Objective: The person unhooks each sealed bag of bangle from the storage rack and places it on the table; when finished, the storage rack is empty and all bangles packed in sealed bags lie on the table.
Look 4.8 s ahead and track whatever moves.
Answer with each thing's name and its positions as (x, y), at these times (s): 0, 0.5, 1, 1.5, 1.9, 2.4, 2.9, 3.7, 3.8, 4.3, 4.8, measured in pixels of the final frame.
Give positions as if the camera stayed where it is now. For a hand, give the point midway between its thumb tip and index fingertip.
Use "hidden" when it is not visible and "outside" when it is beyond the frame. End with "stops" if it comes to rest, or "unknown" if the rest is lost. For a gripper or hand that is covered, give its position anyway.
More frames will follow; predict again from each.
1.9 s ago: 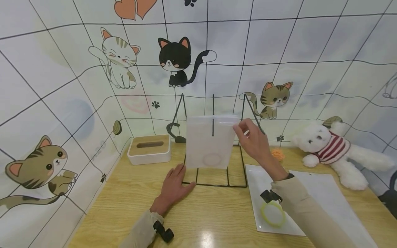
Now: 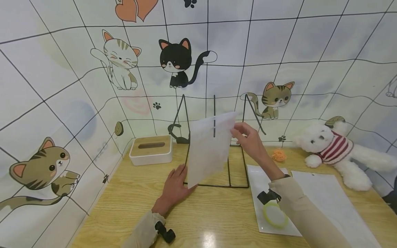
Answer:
sealed plastic bag with bangle: (210, 148) (211, 148) (213, 152) (213, 153) (215, 153) (214, 153) (213, 155) (214, 157) (214, 157) (215, 161) (216, 173)
right hand: (234, 129) (237, 134) (239, 138) (239, 139) (240, 141) (240, 142) (240, 143) (241, 143) (241, 143) (243, 145) (241, 153)

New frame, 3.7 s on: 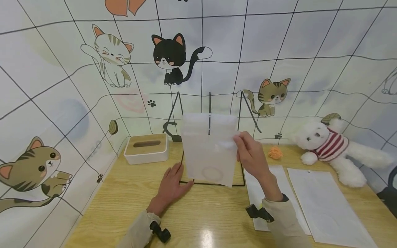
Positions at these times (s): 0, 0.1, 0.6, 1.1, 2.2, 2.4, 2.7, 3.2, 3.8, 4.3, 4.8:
sealed plastic bag with bangle: (210, 155) (209, 155) (210, 160) (211, 171) (211, 185) (213, 194) (215, 204) (220, 219) (218, 222) (215, 224) (214, 225)
right hand: (236, 141) (236, 141) (238, 143) (237, 151) (232, 159) (235, 165) (239, 174) (238, 192) (239, 198) (238, 205) (238, 205)

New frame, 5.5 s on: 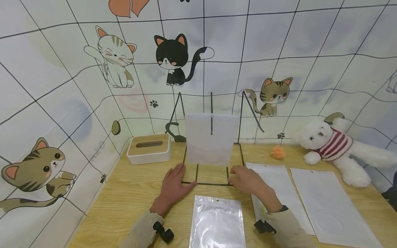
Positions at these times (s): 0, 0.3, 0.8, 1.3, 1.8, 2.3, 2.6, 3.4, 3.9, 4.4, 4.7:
left hand: (192, 175) (192, 174) (190, 174) (190, 174) (190, 172) (188, 171) (184, 168) (186, 153) (190, 151) (191, 149) (189, 147)

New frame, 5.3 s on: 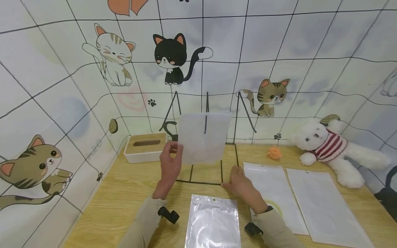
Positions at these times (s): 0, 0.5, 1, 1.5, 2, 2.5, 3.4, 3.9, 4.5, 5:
sealed plastic bag with bangle: (203, 138) (206, 140) (205, 143) (204, 147) (204, 153) (202, 158) (193, 169) (182, 173) (168, 178) (150, 179)
left hand: (184, 145) (194, 144) (193, 144) (189, 144) (187, 146) (183, 155) (174, 159) (164, 163) (151, 165) (132, 166)

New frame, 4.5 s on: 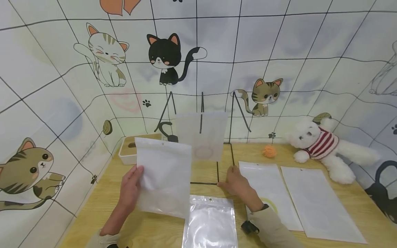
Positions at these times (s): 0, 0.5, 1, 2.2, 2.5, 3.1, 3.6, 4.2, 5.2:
sealed plastic bag with bangle: (164, 178) (149, 176) (132, 178) (124, 196) (127, 197) (122, 199) stops
sealed plastic bag with pink bangle: (201, 136) (201, 136) (201, 136) (201, 136) (201, 136) (201, 136) (201, 136) (201, 136) (201, 145)
left hand: (147, 166) (127, 168) (107, 172) (104, 183) (107, 184) (110, 180) (139, 163) (173, 133) (185, 124)

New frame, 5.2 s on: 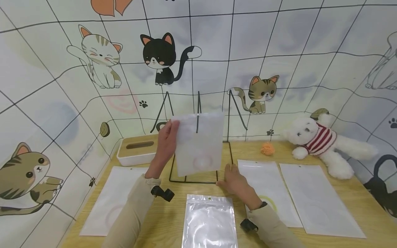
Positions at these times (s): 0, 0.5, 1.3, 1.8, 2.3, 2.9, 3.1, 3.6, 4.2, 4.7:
sealed plastic bag with pink bangle: (198, 144) (197, 147) (197, 156) (196, 163) (171, 187) (153, 195) (154, 197) (159, 209) (159, 213) (160, 217)
left hand: (182, 124) (181, 125) (179, 133) (175, 143) (148, 161) (136, 167) (139, 167) (148, 173) (151, 179) (152, 184)

